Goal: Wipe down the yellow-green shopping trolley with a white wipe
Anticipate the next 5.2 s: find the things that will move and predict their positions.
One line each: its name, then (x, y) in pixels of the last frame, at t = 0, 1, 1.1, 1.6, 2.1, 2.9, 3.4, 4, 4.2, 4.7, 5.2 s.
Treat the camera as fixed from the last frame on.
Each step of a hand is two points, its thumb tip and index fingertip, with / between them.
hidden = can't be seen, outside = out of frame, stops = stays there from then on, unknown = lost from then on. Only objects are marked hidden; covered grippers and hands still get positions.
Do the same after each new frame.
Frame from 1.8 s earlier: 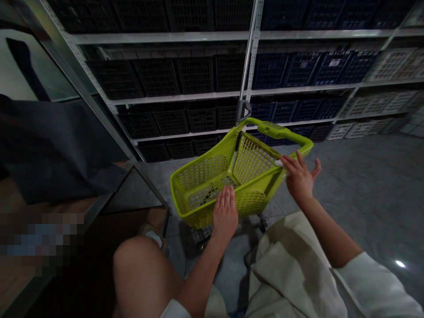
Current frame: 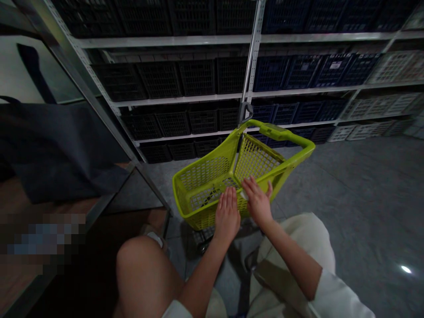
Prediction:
white wipe: (244, 193) (237, 187) (254, 189) (241, 185) (263, 181) (242, 191) (277, 170) (268, 177) (271, 174) (261, 182) (238, 191)
right hand: (254, 195)/(242, 181) (251, 201)/(235, 186) (267, 191)/(253, 175) (242, 203)/(231, 189) (271, 186)/(259, 170) (254, 197)/(242, 181) (285, 176)/(273, 164) (278, 181)/(264, 170) (279, 181)/(268, 167) (272, 185)/(258, 174) (244, 202)/(231, 190)

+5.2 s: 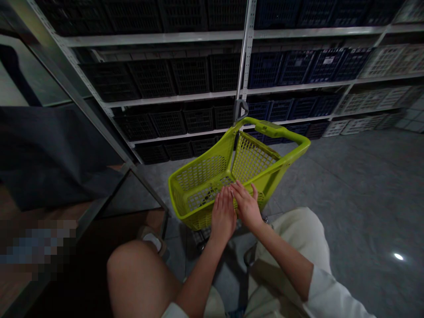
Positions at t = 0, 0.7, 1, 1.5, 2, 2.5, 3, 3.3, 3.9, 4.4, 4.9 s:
white wipe: (233, 189) (233, 186) (275, 164) (238, 189) (239, 188) (275, 160) (269, 166) (251, 180) (275, 161) (233, 186) (242, 181)
right hand: (240, 200)/(227, 189) (239, 198)/(226, 187) (282, 173)/(269, 160) (252, 195)/(236, 184) (251, 197)/(238, 181) (280, 174)/(269, 160) (277, 175)/(263, 165) (259, 190)/(246, 176) (281, 175)/(271, 160) (248, 195)/(233, 185) (251, 194)/(240, 179)

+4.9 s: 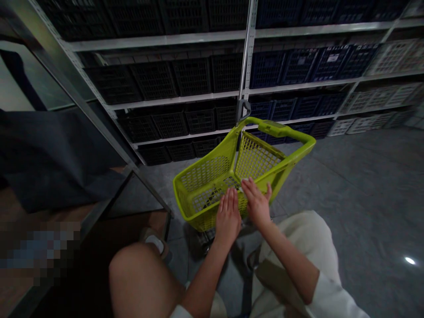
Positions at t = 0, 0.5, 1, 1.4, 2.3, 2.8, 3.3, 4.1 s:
white wipe: (244, 183) (280, 163) (232, 188) (276, 163) (252, 176) (274, 163) (263, 163) (291, 150)
left hand: (236, 210)/(235, 190) (234, 212)/(234, 191) (231, 212)/(231, 192) (232, 211)/(231, 190) (240, 210)/(234, 190) (223, 205)/(218, 190) (254, 188)/(248, 167) (264, 186)/(255, 166)
right hand: (254, 196)/(242, 181) (289, 175)/(275, 163) (242, 205)/(227, 192) (283, 178)/(273, 161) (261, 194)/(249, 177) (290, 177)/(275, 163) (270, 183)/(259, 166) (299, 168)/(289, 152)

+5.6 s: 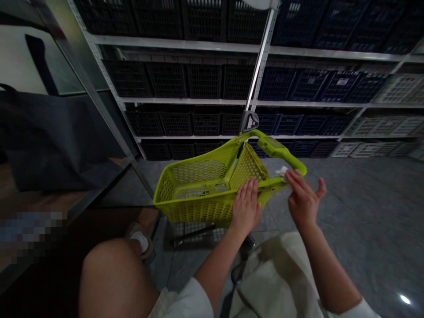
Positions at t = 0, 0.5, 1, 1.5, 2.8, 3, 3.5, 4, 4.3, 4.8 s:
white wipe: (282, 172) (281, 173) (291, 171) (285, 175) (292, 173) (271, 177) (294, 172) (300, 170) (263, 181) (265, 180)
right hand: (294, 192)/(283, 174) (292, 193)/(280, 176) (297, 182)/(286, 168) (292, 184)/(278, 173) (301, 184)/(289, 172) (276, 192)/(264, 179) (293, 188)/(283, 174) (301, 185)/(290, 171) (270, 197)/(256, 183) (270, 197)/(257, 184)

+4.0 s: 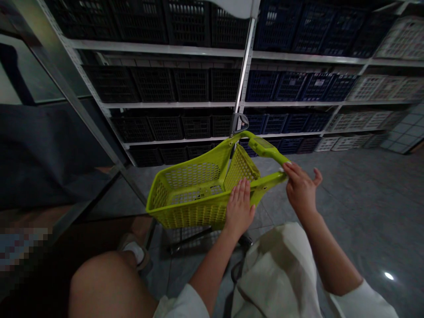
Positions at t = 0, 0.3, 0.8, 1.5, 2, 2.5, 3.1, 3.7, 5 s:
white wipe: (288, 165) (256, 179) (257, 178) (264, 177) (261, 181) (262, 181) (263, 181) (267, 178) (297, 166)
right hand: (289, 179)/(279, 167) (262, 193)/(249, 181) (263, 193)/(250, 181) (273, 191)/(260, 181) (269, 195)/(255, 184) (266, 198)/(252, 185) (270, 196)/(256, 184) (277, 193)/(262, 180) (296, 185)/(284, 171)

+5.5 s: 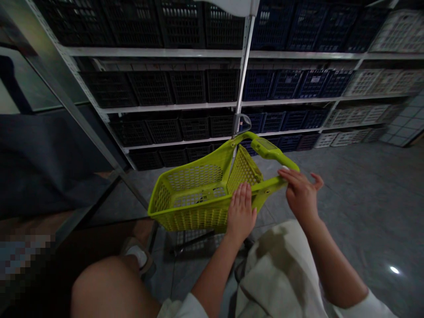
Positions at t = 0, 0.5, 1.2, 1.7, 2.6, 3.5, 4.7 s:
white wipe: (284, 169) (273, 174) (293, 164) (289, 167) (262, 180) (257, 183) (286, 166)
right hand: (288, 184)/(275, 173) (281, 188)/(267, 177) (293, 180)/(281, 170) (290, 183)/(278, 173) (273, 195)/(257, 182) (267, 199)/(252, 185) (290, 180)/(277, 173)

